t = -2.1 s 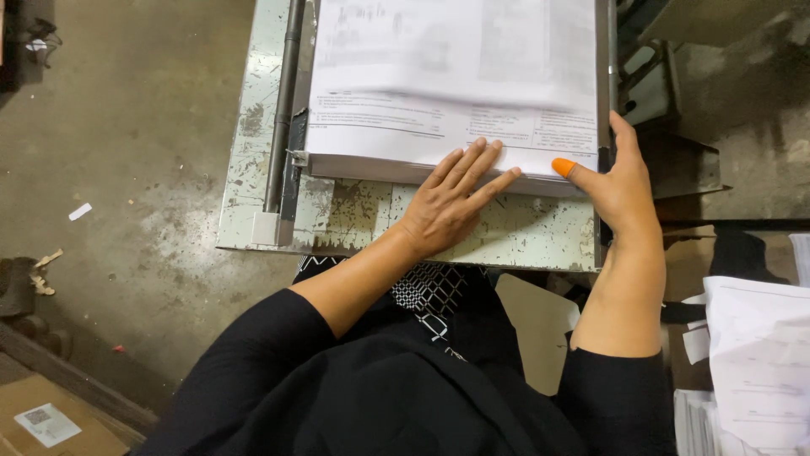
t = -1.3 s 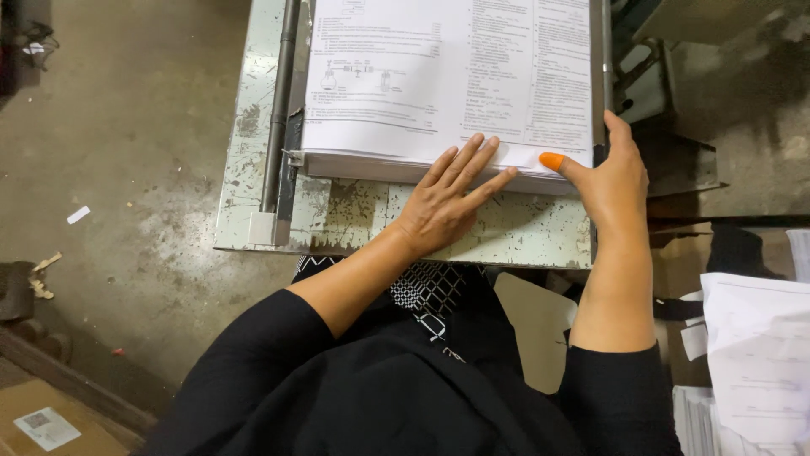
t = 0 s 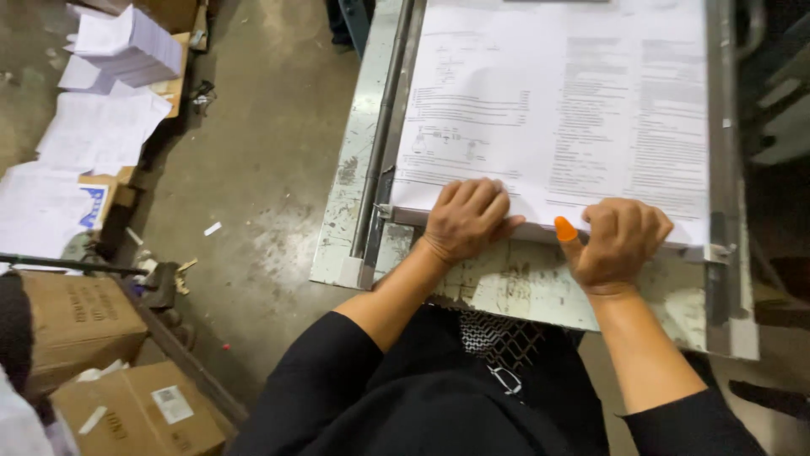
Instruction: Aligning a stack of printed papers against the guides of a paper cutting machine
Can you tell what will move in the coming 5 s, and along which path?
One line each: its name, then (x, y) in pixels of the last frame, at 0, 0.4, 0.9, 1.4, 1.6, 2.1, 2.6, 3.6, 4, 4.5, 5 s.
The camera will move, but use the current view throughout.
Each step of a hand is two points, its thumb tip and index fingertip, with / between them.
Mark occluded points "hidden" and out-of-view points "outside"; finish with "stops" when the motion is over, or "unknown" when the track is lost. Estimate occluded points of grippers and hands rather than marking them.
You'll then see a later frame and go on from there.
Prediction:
stack of printed papers: (554, 117) (550, 97) (548, 100) (540, 100) (536, 104) (535, 124) (536, 129) (533, 140) stops
left hand: (526, 218)/(502, 200) (520, 216)/(498, 201) (539, 229)/(557, 209) (547, 241)/(576, 212) (555, 247)/(586, 221) (556, 249)/(592, 228) (552, 251)/(592, 227) (554, 249)/(597, 229) stops
right hand: (562, 223)/(589, 220) (557, 220)/(586, 221) (561, 212)/(589, 220) (683, 235)/(757, 174) (657, 237)/(734, 174) (643, 219)/(728, 164) (647, 221)/(722, 165) stops

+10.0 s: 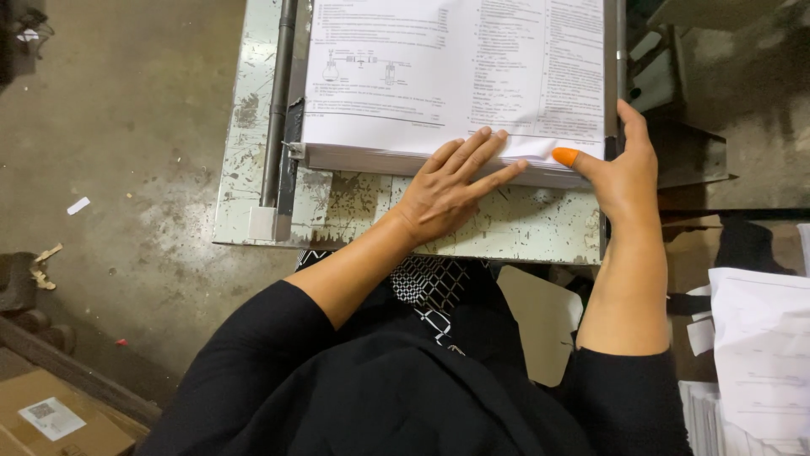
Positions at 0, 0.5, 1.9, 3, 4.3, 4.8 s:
left hand: (464, 181)/(521, 164) (465, 183)/(519, 161) (472, 185)/(518, 157) (474, 185)/(522, 160) (479, 189)/(525, 163) (481, 188)/(524, 161)

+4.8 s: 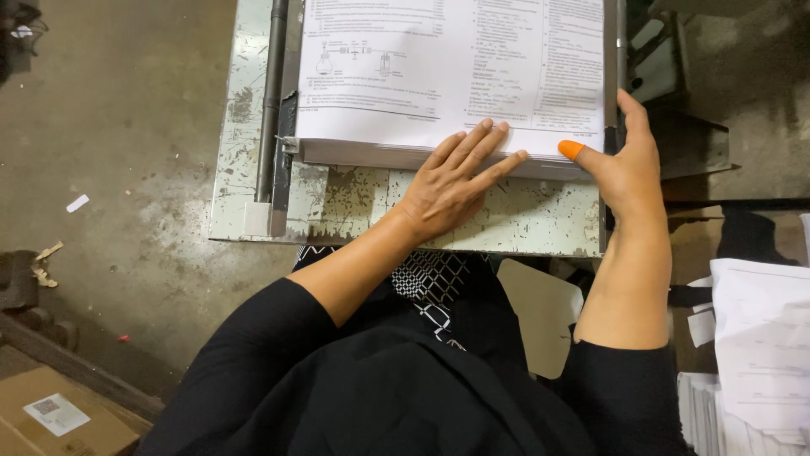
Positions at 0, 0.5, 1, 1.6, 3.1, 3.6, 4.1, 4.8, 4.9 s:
stack of printed papers: (452, 76) (451, 75) (451, 77) (452, 77) (457, 63) (464, 35) (464, 40) stops

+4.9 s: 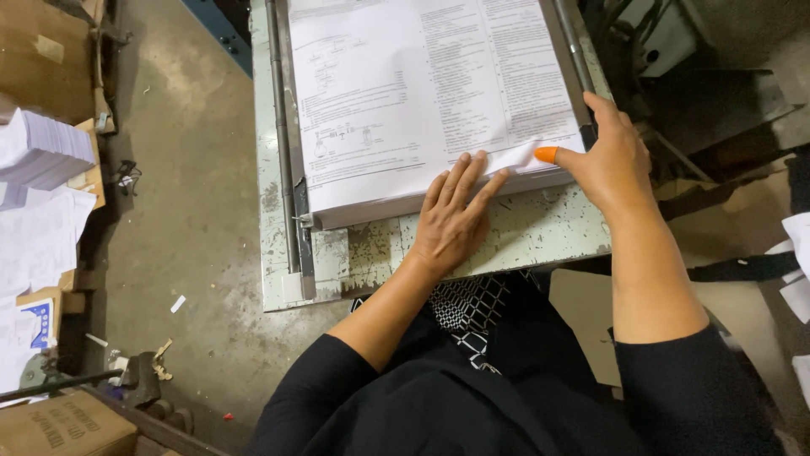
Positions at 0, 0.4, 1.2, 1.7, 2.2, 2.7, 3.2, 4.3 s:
stack of printed papers: (433, 95) (433, 95) (433, 94) (434, 101) (424, 91) (411, 101) (423, 93) (423, 93)
single printed sheet: hidden hidden hidden hidden hidden (381, 13) outside (412, 66)
left hand: (478, 207)/(505, 172) (478, 205)/(506, 170) (479, 209)/(510, 174) (477, 205)/(508, 169) (471, 204)/(504, 170) (471, 209)/(492, 183) (410, 86)/(419, 62) (424, 185)/(426, 183)
right hand: (543, 152)/(588, 97) (549, 156)/(587, 95) (547, 154)/(588, 95) (551, 154)/(587, 93) (552, 148)/(587, 91) (474, 184)/(465, 161) (472, 208)/(468, 176) (475, 207)/(473, 183)

